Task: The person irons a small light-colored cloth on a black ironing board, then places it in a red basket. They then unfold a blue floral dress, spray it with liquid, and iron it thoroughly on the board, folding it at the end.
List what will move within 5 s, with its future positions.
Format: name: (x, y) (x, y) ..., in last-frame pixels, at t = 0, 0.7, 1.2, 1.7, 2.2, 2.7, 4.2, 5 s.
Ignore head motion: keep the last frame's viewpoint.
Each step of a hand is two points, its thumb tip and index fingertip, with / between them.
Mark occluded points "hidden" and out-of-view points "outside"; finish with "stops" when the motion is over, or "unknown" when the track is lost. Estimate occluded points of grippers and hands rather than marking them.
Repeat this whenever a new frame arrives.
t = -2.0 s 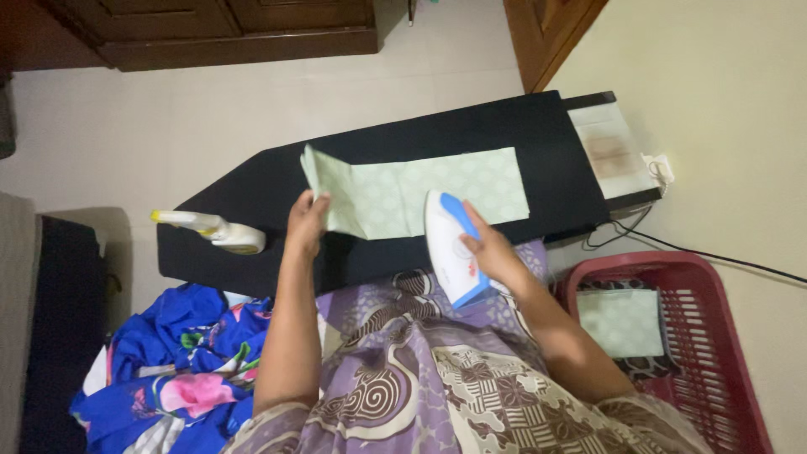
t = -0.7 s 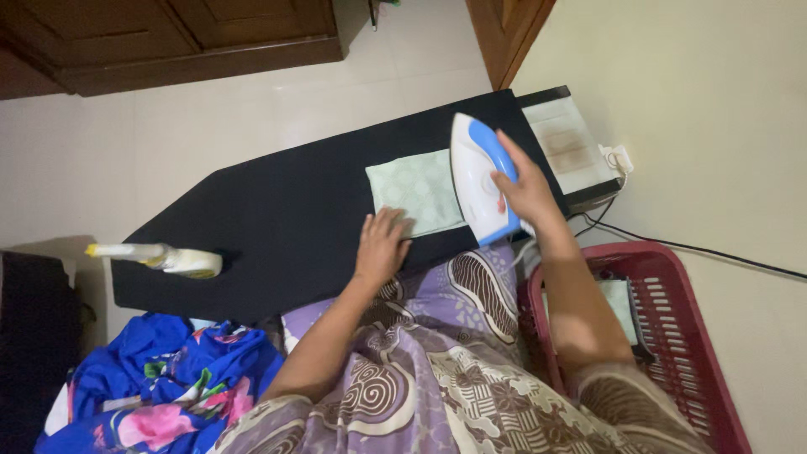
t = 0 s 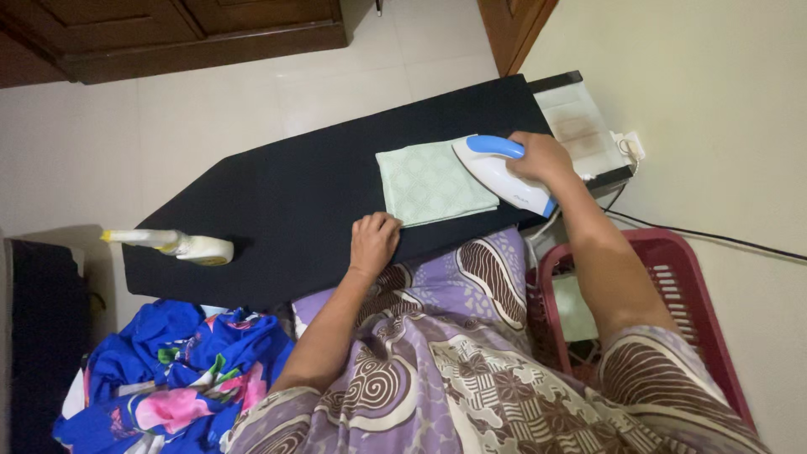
white and blue iron: (502, 174) (437, 187) (409, 174) (438, 212) (464, 159) (494, 186) (417, 216) (410, 180)
small pale green cloth: (435, 182) (435, 182) (435, 182) (435, 182) (435, 182) (435, 180) (401, 195) (401, 195)
left hand: (398, 231)/(399, 223) (388, 240)/(393, 234) (386, 241)/(391, 238) (386, 193)/(358, 168) (426, 196)/(399, 169) (408, 195)/(378, 170) (387, 278)/(396, 258) (391, 282)/(396, 264)
right hand: (510, 164)/(509, 147) (442, 186)/(438, 174) (409, 162)/(408, 151) (438, 204)/(444, 195) (476, 137)/(482, 134) (504, 172)/(520, 164) (417, 209)/(420, 195) (404, 173)/(407, 161)

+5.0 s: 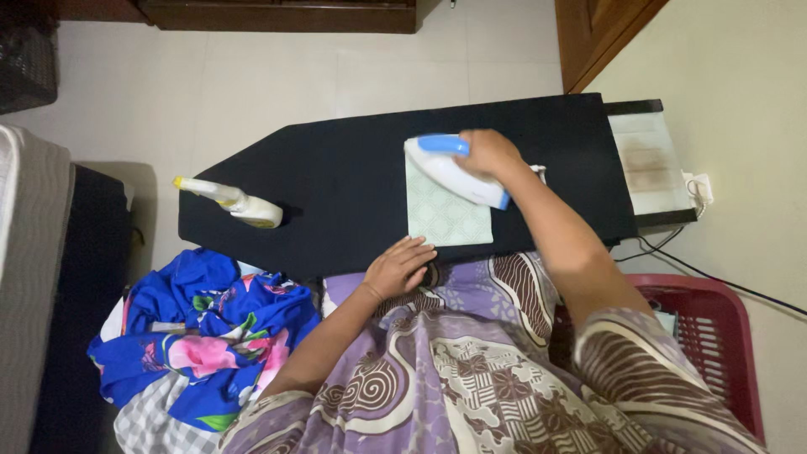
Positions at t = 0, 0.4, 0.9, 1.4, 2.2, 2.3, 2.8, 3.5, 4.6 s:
white and blue iron: (456, 170) (443, 221) (445, 149) (493, 160) (626, 166) (626, 164) (641, 164) stops
small pale green cloth: (446, 198) (446, 198) (446, 198) (446, 198) (471, 187) (481, 191) (541, 235) (676, 355) (644, 324)
left hand: (423, 269)/(432, 252) (423, 273)/(433, 262) (430, 264)/(434, 249) (438, 221)/(439, 208) (450, 228)/(444, 217) (462, 232)/(458, 221) (501, 250)/(508, 240) (628, 318)/(632, 309) (607, 274)/(627, 257)
right hand: (456, 161)/(460, 150) (454, 213)/(455, 205) (455, 130)/(459, 124) (520, 145)/(523, 141) (642, 151)/(668, 143) (642, 149)/(677, 127) (547, 202)/(542, 194) (697, 378)/(701, 365) (636, 326)/(678, 333)

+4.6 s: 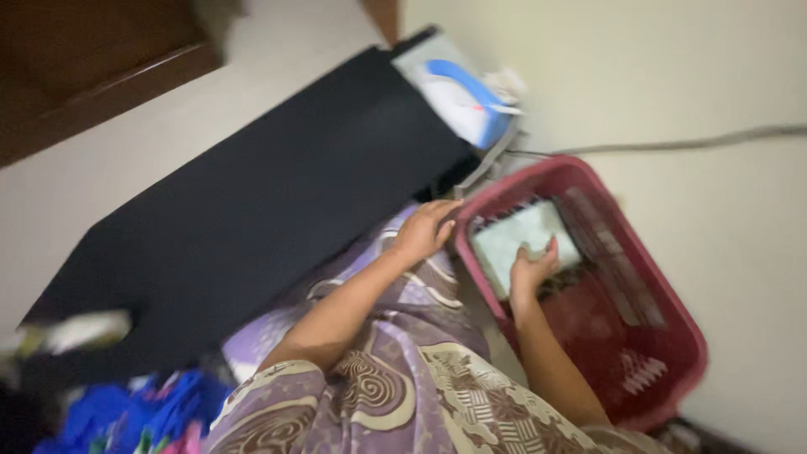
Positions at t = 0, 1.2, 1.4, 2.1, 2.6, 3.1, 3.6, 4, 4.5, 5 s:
blue floral dress: (158, 422) (103, 417) (93, 421) (228, 248) (259, 240) (284, 224) (236, 181) (216, 202) (234, 206) (226, 231)
left hand: (452, 224)/(461, 201) (45, 450)/(45, 451) (35, 452)/outside (69, 435)/(77, 429) (100, 280)/(77, 273) (237, 259)/(216, 231) (148, 239)/(127, 212) (152, 236)/(136, 213) (184, 248)/(174, 235) (94, 258)/(93, 244)
right hand: (523, 247)/(556, 236) (126, 400)/(66, 384) (109, 402)/(60, 386) (318, 135)/(303, 129) (353, 149)/(360, 135) (377, 104)/(386, 89) (388, 107)/(391, 108) (379, 163)/(379, 156) (358, 184)/(355, 165) (349, 157)/(351, 135)

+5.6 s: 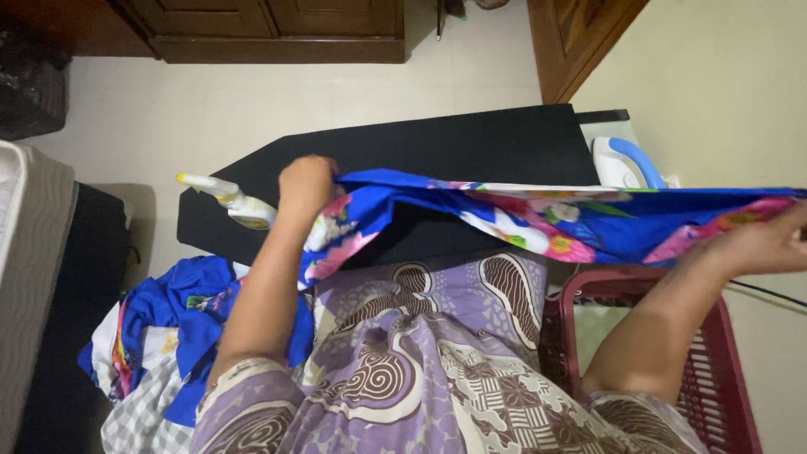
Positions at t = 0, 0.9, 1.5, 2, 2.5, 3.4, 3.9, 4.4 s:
white and yellow spray bottle: (238, 204) (238, 204) (238, 204) (291, 187) (441, 240) (463, 254) (452, 269) (463, 265)
blue floral dress: (517, 214) (440, 128) (429, 177) (427, 178) (438, 184) (387, 184) (389, 192) (380, 189)
left hand: (331, 187)/(334, 173) (280, 182)/(281, 182) (267, 223)/(235, 233) (332, 208)/(300, 181) (324, 200)/(318, 199) (171, 216)/(175, 212) (163, 178)/(174, 176) (168, 240)/(176, 228)
right hand: outside/(788, 218) (638, 175)/(646, 176) (561, 200)/(567, 204) (402, 232)/(408, 197) (446, 208)/(443, 192) (448, 223)/(448, 213) (422, 242)/(422, 227) (440, 256)/(435, 241)

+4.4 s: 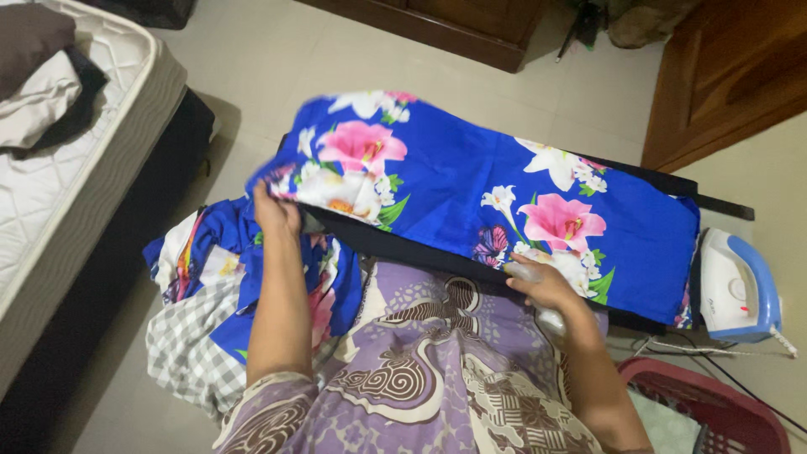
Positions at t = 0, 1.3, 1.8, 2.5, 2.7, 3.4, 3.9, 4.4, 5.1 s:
white and yellow spray bottle: (542, 305) (584, 258) (670, 342) (664, 289) (590, 263) (651, 220) (653, 241) (762, 216) (672, 334)
blue floral dress: (473, 195) (480, 205) (485, 205) (474, 220) (474, 220) (460, 230) (449, 224) (519, 103) (468, 193)
left hand: (259, 176)/(270, 168) (300, 214)/(309, 209) (391, 233)/(394, 229) (404, 291)/(404, 306) (407, 260)/(402, 280) (388, 144)/(402, 129) (341, 131)/(339, 129) (280, 35)/(268, 33) (295, 212)/(288, 212)
right hand: (507, 281)/(505, 263) (560, 213)/(555, 206) (666, 289)/(664, 289) (639, 239)/(637, 232) (552, 224)/(547, 210) (618, 200)/(645, 174) (628, 211)/(640, 204) (806, 178)/outside (670, 284)/(666, 280)

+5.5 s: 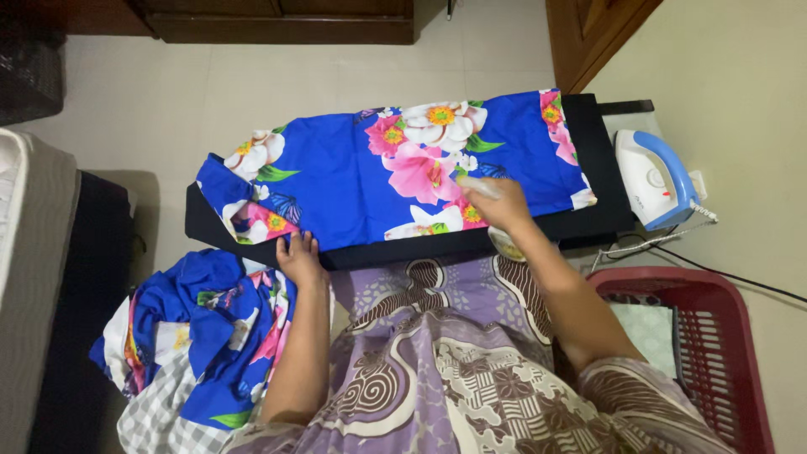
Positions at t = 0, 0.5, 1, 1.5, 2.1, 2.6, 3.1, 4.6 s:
white and yellow spray bottle: (497, 224) (583, 192) (570, 233) (597, 238) (428, 214) (342, 208) (457, 201) (217, 313)
blue floral dress: (393, 173) (384, 174) (385, 178) (428, 199) (432, 195) (436, 194) (435, 201) (413, 204)
left hand: (294, 234)/(279, 235) (276, 231)/(287, 235) (240, 228)/(245, 233) (288, 268)/(253, 261) (237, 268)/(239, 264) (240, 263)/(256, 252) (259, 267)/(261, 265) (257, 321)/(203, 325)
right hand: (469, 194)/(471, 188) (561, 147)/(572, 153) (553, 186)/(568, 186) (579, 194)/(576, 184) (388, 190)/(387, 181) (298, 201)/(302, 193) (419, 172)/(416, 166) (353, 254)/(343, 234)

